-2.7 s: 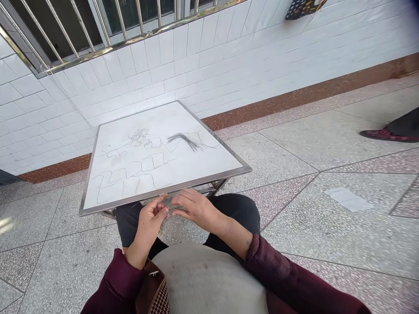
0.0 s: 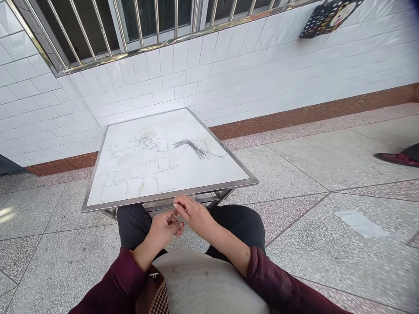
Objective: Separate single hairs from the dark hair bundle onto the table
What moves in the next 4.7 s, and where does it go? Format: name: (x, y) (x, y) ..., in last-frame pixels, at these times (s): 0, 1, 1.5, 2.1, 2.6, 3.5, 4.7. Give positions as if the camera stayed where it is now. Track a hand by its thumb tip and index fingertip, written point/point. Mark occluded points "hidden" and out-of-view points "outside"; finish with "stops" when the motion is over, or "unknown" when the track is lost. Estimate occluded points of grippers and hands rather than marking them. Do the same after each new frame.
thin dark strand: (178, 217) (173, 172) (175, 174) (174, 175) (174, 180) stops
left hand: (185, 224)/(184, 220) (143, 215)/(142, 213) (144, 213)/(144, 212) (173, 187)/(177, 181) (172, 180)/(172, 171) (173, 181)/(172, 170) (174, 180)/(174, 174)
right hand: (176, 206)/(175, 209) (177, 174)/(176, 175) (187, 165)/(184, 166) (184, 181)/(181, 181) (179, 182)/(178, 183) (186, 186)/(179, 183) (189, 187)/(181, 183)

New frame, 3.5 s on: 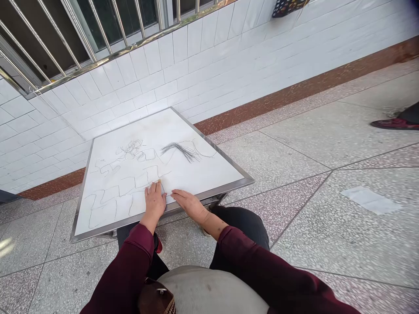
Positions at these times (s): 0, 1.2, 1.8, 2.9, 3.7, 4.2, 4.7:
thin dark strand: (156, 167) (156, 167) (156, 167) (156, 167) (151, 166) (146, 165) (155, 165)
left hand: (163, 193)/(160, 181) (163, 193)/(163, 186) (151, 175)/(154, 174) (140, 238)/(142, 232) stops
right hand: (176, 198)/(169, 195) (179, 198)/(170, 196) (181, 195)/(172, 193) (141, 184)/(143, 186) (149, 176)/(146, 180) (144, 174)/(140, 176) (175, 159)/(172, 158)

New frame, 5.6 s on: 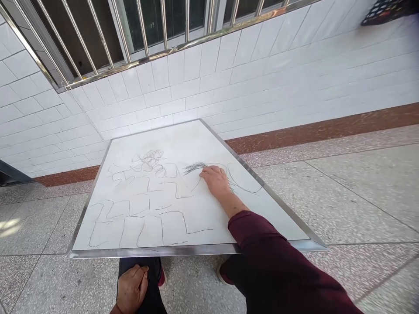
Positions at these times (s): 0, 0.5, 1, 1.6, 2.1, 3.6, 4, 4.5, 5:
thin dark strand: hidden (214, 172) (220, 170) (204, 274) outside outside outside outside outside
right hand: (205, 176)/(199, 176) (216, 168)/(209, 167) (227, 165)/(226, 164) (233, 280)/(228, 275) outside/(217, 295) outside outside outside outside

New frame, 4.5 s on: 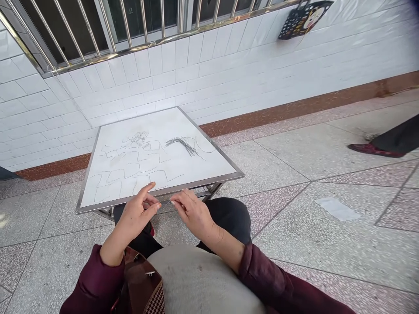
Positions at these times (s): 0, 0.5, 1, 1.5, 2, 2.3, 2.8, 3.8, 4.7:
thin dark strand: (166, 202) (172, 198) (167, 202) (162, 204) (160, 205) (175, 196) (167, 201) (165, 203) (163, 207)
left hand: (158, 206)/(156, 185) (170, 197)/(167, 182) (165, 197)/(166, 184) (157, 194)/(158, 183) (154, 194)/(157, 183) (127, 174)/(124, 164) (166, 195)/(168, 190) (159, 195)/(164, 191) (158, 196)/(162, 193)
right hand: (175, 200)/(171, 203) (178, 202)/(174, 202) (173, 206)/(169, 203) (170, 210)/(167, 207) (169, 213)/(168, 212) (178, 197)/(180, 197) (168, 205)/(168, 204) (169, 207)/(168, 208) (168, 211)/(166, 208)

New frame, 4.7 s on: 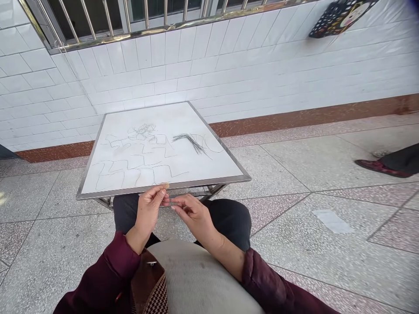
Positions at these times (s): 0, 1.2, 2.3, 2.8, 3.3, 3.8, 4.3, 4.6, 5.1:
thin dark strand: (170, 201) (174, 207) (175, 197) (178, 199) (178, 201) (180, 202) (180, 206) (179, 209) (179, 202)
left hand: (166, 189)/(169, 187) (174, 201)/(178, 198) (174, 192)/(172, 186) (179, 198)/(174, 187) (180, 200)/(175, 188) (177, 203)/(173, 189) (180, 203)/(173, 186) (179, 204)/(172, 186) (173, 200)/(169, 186)
right hand: (174, 206)/(172, 202) (174, 214)/(175, 217) (180, 196)/(180, 195) (185, 196)/(182, 196) (186, 197)/(182, 198) (192, 195)/(189, 198) (187, 204)/(183, 199) (182, 205)/(178, 205) (189, 196)/(186, 196)

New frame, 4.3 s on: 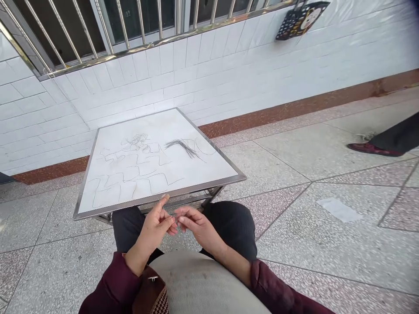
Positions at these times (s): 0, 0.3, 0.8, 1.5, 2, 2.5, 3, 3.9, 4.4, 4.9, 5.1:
thin dark strand: (175, 218) (174, 221) (174, 213) (167, 169) (158, 169) (158, 169) (153, 170) stops
thin dark strand: (199, 151) (199, 151) (199, 151) (199, 151) (199, 151) (199, 151) (199, 151) (202, 150) (204, 149) (206, 152) (197, 184)
left hand: (175, 215)/(167, 196) (174, 216)/(167, 197) (168, 211)/(164, 197) (141, 229)/(144, 225) stops
right hand: (182, 214)/(178, 210) (177, 216)/(174, 216) (183, 206)/(181, 205) (175, 171)/(176, 173) (165, 168)/(165, 171) (166, 167)/(166, 170) (166, 172)/(167, 173) (194, 148)/(192, 149) (201, 148)/(204, 146) (209, 152)/(207, 153) (199, 182)/(197, 182)

